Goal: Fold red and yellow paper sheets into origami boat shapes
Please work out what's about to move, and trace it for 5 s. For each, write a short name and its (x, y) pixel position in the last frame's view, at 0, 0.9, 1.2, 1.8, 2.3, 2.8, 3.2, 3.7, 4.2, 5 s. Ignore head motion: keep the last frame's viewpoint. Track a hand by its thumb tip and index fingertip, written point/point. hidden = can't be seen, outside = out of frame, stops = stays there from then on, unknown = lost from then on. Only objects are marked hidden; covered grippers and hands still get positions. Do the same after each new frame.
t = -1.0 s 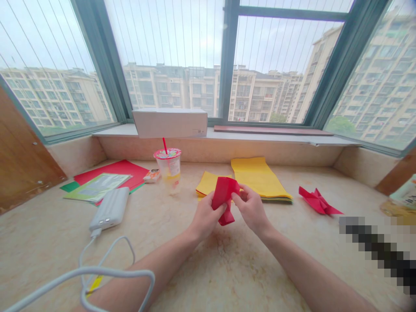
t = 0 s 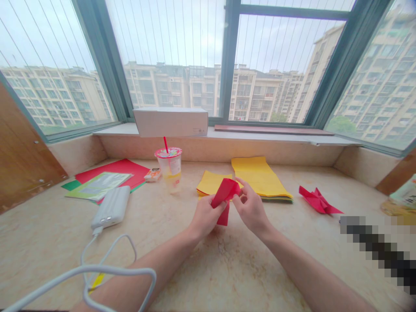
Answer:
partly folded red paper sheet: (224, 198) (224, 200) (224, 200) (221, 199) (224, 200) (226, 200) (229, 203) (218, 193) (224, 191) (228, 203)
left hand: (229, 202)/(228, 206) (233, 200)/(232, 200) (233, 199)/(231, 195) (230, 198)/(228, 194) (232, 198)/(227, 189) (225, 191)/(231, 186) (231, 197)/(235, 192) (225, 194)/(221, 184) (224, 189)/(230, 189) (226, 207)/(229, 205)
right hand: (234, 196)/(234, 179) (232, 195)/(225, 184) (235, 196)/(226, 184) (230, 195)/(229, 184) (232, 195)/(228, 188) (228, 194)/(231, 179) (229, 196)/(235, 176) (227, 201)/(228, 183) (228, 197)/(226, 199) (237, 191)/(233, 181)

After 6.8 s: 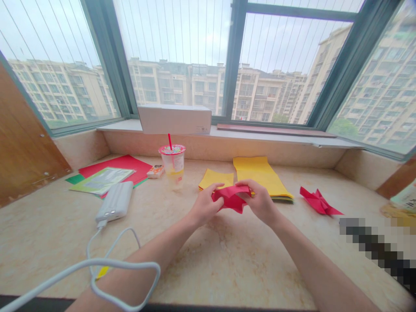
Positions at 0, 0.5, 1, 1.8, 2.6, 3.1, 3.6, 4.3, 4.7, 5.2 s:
left hand: (223, 199)/(227, 187) (230, 198)/(231, 199) (228, 197)/(228, 197) (225, 192)/(222, 186) (231, 195)/(220, 180) (224, 189)/(221, 187) (226, 191)/(223, 186) (226, 193)/(226, 180) (232, 199)/(228, 186) (231, 196)/(226, 189)
right hand: (238, 192)/(235, 186) (239, 193)/(234, 183) (235, 191)/(234, 191) (238, 188)/(236, 184) (238, 192)/(234, 187) (248, 178)/(240, 177) (243, 182)/(239, 175) (233, 192)/(243, 171) (232, 194)/(241, 172) (229, 196)/(238, 174)

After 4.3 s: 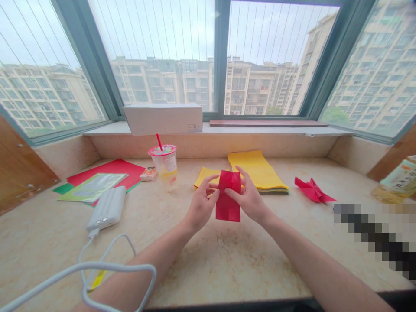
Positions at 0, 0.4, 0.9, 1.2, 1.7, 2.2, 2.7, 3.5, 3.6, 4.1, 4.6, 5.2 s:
partly folded red paper sheet: (228, 196) (227, 200) (223, 202) (225, 198) (225, 199) (226, 198) (223, 195) (226, 196) (225, 192) (221, 194) (212, 188) (222, 188)
left hand: (220, 190)/(219, 178) (226, 196)/(222, 183) (225, 193)/(221, 186) (223, 190)/(214, 192) (224, 191)/(218, 193) (221, 189)/(220, 186) (218, 188)/(218, 181) (219, 189)/(220, 185) (218, 188)/(218, 180) (221, 187)/(201, 166) (209, 180)/(187, 164) (207, 179)/(202, 166)
right hand: (227, 189)/(237, 166) (226, 191)/(235, 169) (224, 193)/(231, 171) (226, 191)/(236, 174) (230, 189)/(235, 184) (236, 178)/(231, 178) (236, 181)/(224, 172) (224, 195)/(229, 171) (224, 194)/(227, 173) (224, 195)/(225, 191) (222, 200)/(219, 183) (237, 186)/(229, 184)

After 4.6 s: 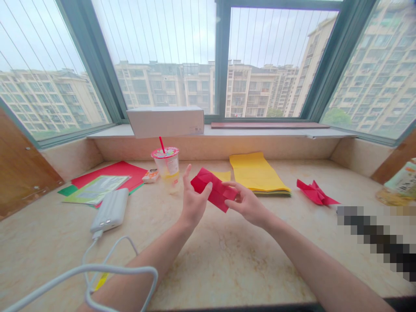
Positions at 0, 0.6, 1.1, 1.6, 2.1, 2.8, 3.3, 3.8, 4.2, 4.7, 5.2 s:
partly folded red paper sheet: (214, 190) (224, 190) (231, 205) (231, 207) (231, 203) (230, 195) (229, 199) (227, 203) (230, 199) (228, 195) (225, 190)
left hand: (211, 182)/(189, 166) (209, 181)/(204, 168) (227, 196)/(229, 203) (229, 199)/(230, 207) (227, 192)/(226, 193) (222, 188)/(219, 187) (224, 192)/(220, 192) (222, 191)/(215, 195) (223, 189)/(219, 190) (220, 189)/(221, 181) (218, 187)/(213, 176)
right hand: (225, 202)/(221, 185) (239, 189)/(231, 187) (241, 190)/(234, 179) (234, 194)/(234, 187) (233, 189)/(237, 172) (236, 183)/(241, 170) (235, 186)/(232, 177) (235, 195)/(224, 185) (240, 181)/(232, 173) (238, 184)/(229, 173) (243, 182)/(230, 172)

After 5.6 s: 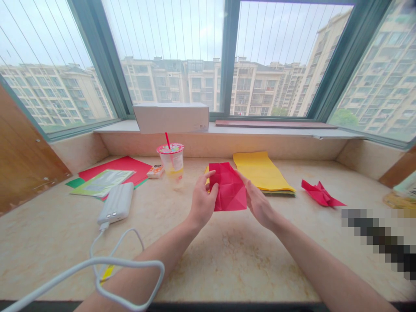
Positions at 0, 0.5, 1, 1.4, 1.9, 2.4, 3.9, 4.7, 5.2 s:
partly folded red paper sheet: (228, 187) (228, 186) (223, 186) (232, 198) (232, 201) stops
left hand: (219, 184)/(215, 172) (223, 186)/(211, 167) (223, 185)/(223, 180) (231, 192)/(231, 185) (232, 194)/(227, 177) (228, 190)/(232, 179) (233, 193)/(228, 179) (232, 193)/(235, 183) (237, 196)/(227, 175)
right hand: (248, 180)/(234, 171) (238, 186)/(239, 177) (233, 191)/(230, 183) (232, 191)/(236, 186) (235, 190)/(231, 181) (234, 194)/(226, 189) (236, 189)/(234, 184) (239, 186)/(242, 181) (238, 187)/(240, 181)

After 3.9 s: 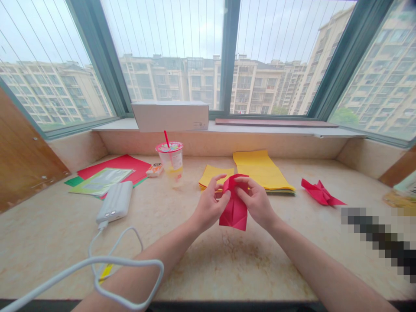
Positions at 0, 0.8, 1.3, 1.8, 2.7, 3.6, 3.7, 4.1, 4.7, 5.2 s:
left hand: (232, 192)/(227, 178) (232, 192)/(234, 182) (236, 195)/(226, 174) (231, 188)/(228, 189) (225, 184)/(224, 181) (235, 197)/(236, 183) (236, 201)/(236, 183) (231, 192)/(232, 184) (232, 193)/(232, 186) (231, 190)/(228, 180)
right hand: (235, 188)/(234, 183) (238, 185)/(242, 180) (237, 186)/(240, 180) (233, 190)/(232, 187) (228, 195)/(228, 193) (232, 192)/(233, 186) (232, 192)/(233, 186) (233, 191)/(237, 179) (237, 195)/(242, 170) (236, 191)/(244, 167)

